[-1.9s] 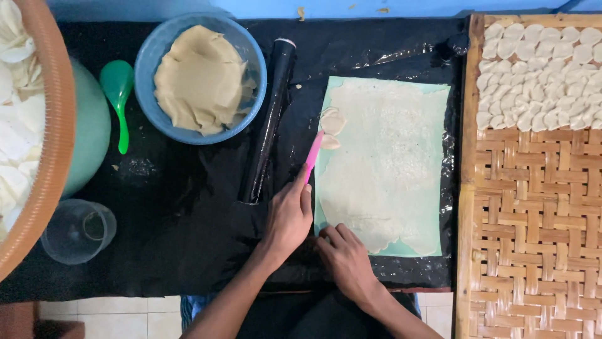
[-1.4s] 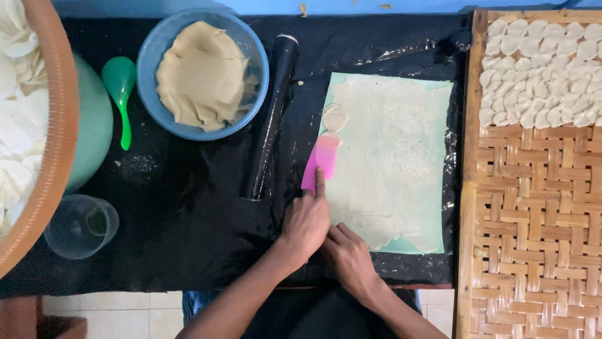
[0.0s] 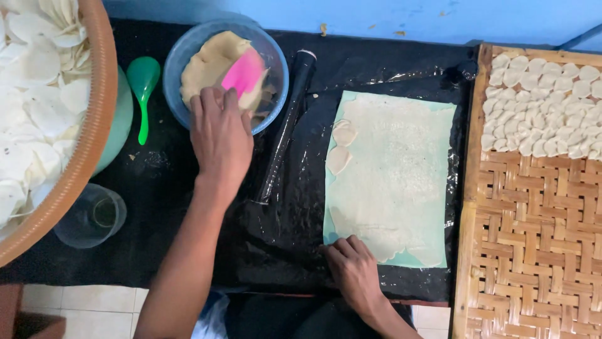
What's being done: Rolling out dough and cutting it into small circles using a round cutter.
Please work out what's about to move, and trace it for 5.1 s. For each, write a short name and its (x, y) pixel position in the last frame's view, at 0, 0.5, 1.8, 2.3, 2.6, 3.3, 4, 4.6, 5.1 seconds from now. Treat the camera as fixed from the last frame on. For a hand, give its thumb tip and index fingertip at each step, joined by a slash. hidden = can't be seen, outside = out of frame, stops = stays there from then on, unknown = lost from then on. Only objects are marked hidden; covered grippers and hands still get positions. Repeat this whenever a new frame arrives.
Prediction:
pink spatula: (237, 81) (227, 97) stops
black rolling pin: (285, 127) (315, 114) (364, 120) (370, 117) (375, 132) (372, 124) (368, 147) (374, 131) (377, 126)
left hand: (248, 112)/(233, 96) (296, 165)/(280, 136) (339, 130)/(333, 100) (337, 135)/(330, 111) (338, 143)/(337, 120) (346, 130)/(347, 102) (336, 177)/(339, 143) (332, 137)/(336, 111) (347, 152)/(334, 97)
right hand: (328, 255)/(327, 251) (324, 258)/(324, 238) (378, 96)/(378, 85) (381, 96)/(385, 80) (388, 126)/(397, 102) (386, 113)/(396, 87) (380, 169)/(399, 137) (396, 123)/(408, 102) (392, 117)/(410, 84)

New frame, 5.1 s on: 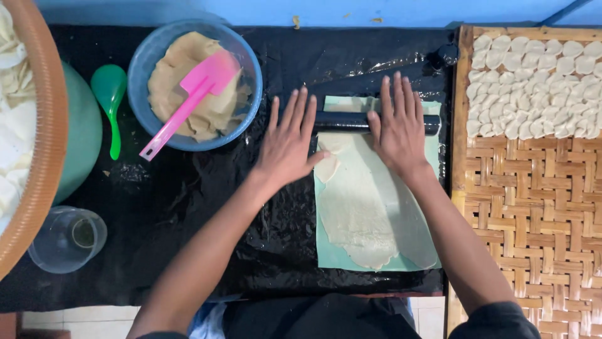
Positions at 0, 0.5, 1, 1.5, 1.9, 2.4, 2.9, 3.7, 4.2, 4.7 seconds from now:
black rolling pin: (358, 122) (360, 149) (362, 153) (354, 151) (359, 149) (361, 143) (363, 178) (357, 154) (363, 126) (364, 153)
left hand: (329, 152)/(311, 95) (322, 186)/(312, 149) (306, 152)/(311, 134) (303, 163)/(308, 139) (311, 163)/(310, 127) (323, 144)/(306, 107) (320, 211)/(313, 179) (316, 154)/(313, 134) (323, 101)/(305, 75) (326, 171)/(306, 133)
right hand: (372, 112)/(389, 77) (377, 173)/(384, 140) (336, 279)/(333, 231) (347, 272)/(341, 224) (359, 159)/(372, 121) (366, 136)/(383, 103) (375, 206)/(388, 173) (371, 144)/(377, 124) (389, 75)/(400, 57) (384, 139)/(403, 108)

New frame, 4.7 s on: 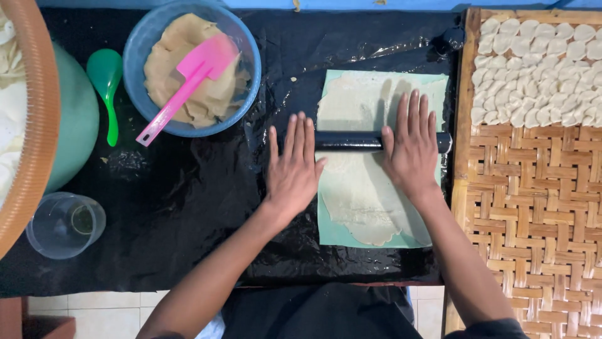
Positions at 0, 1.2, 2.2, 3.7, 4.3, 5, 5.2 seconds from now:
black rolling pin: (365, 141) (367, 124) (366, 165) (361, 164) (359, 193) (356, 148) (352, 149)
left hand: (326, 160)/(306, 121) (332, 119)/(312, 85) (298, 170)/(318, 146) (333, 216)/(307, 156) (310, 200)/(306, 163) (298, 152)/(307, 122) (303, 161)/(310, 120)
right hand: (386, 126)/(406, 95) (393, 93)/(413, 64) (375, 253)/(386, 199) (385, 172)/(408, 138) (394, 249)/(431, 190) (407, 143)/(439, 101) (396, 126)/(414, 95)

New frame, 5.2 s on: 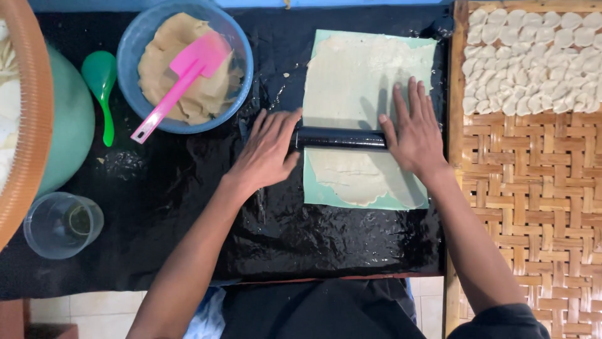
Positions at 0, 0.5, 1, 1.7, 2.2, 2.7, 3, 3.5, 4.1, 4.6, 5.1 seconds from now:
black rolling pin: (339, 138) (333, 171) (337, 194) (254, 126) (243, 118) stops
small black round cutter: (443, 27) (443, 27) (443, 27) (436, 40) (373, 37) (356, 83) (338, 112) (312, 110) (314, 110) (341, 103) (335, 105)
left hand: (291, 153)/(296, 111) (302, 211)/(284, 165) (293, 205)/(301, 173) (256, 172)/(231, 153) (300, 159)/(286, 135) (293, 110)/(303, 81) (293, 112)/(305, 89) (288, 113)/(300, 92) (290, 113)/(300, 95) (291, 111)/(300, 92) (301, 100)/(297, 97)
right hand: (382, 114)/(399, 83) (376, 187)/(392, 152) (411, 216)/(413, 187) (454, 63)/(434, 22) (364, 44)/(386, 33) (352, 89)/(368, 67) (334, 121)/(350, 93) (306, 120)/(322, 97) (309, 117)/(327, 100) (334, 114)/(352, 91) (326, 112)/(349, 99)

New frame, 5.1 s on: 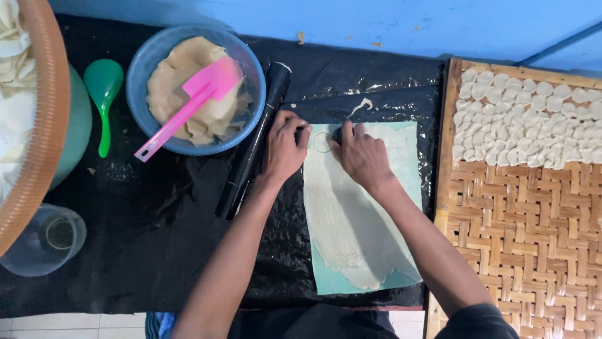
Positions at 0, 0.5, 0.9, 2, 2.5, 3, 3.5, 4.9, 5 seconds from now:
small black round cutter: (340, 137) (374, 141) (361, 137) (381, 137) (379, 137) (411, 146) (396, 139) (306, 164) (305, 163)
right hand: (330, 142)/(351, 133) (364, 147)/(387, 134) (350, 143)/(373, 129) (370, 141)/(393, 134) (367, 138)/(391, 137) (399, 148)/(424, 139) (386, 140)/(411, 142) (298, 171)/(318, 157) (298, 170)/(318, 157)

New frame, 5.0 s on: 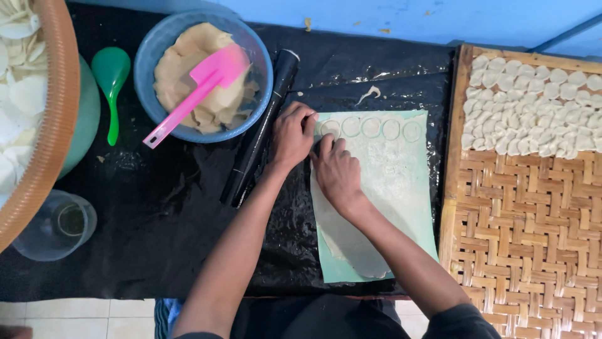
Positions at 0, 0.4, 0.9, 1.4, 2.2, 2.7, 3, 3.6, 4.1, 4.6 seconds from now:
small black round cutter: (317, 149) (351, 150) (339, 147) (372, 145) (363, 144) (393, 156) (387, 151) (383, 148) (411, 153) (404, 147)
right hand: (310, 156)/(330, 143) (341, 157)/(361, 142) (330, 151)/(352, 144) (361, 149)/(382, 141) (352, 148)/(375, 143) (382, 160)/(406, 149) (377, 157)/(399, 144) (376, 149)/(397, 148) (400, 156)/(424, 144) (394, 150)/(417, 147)

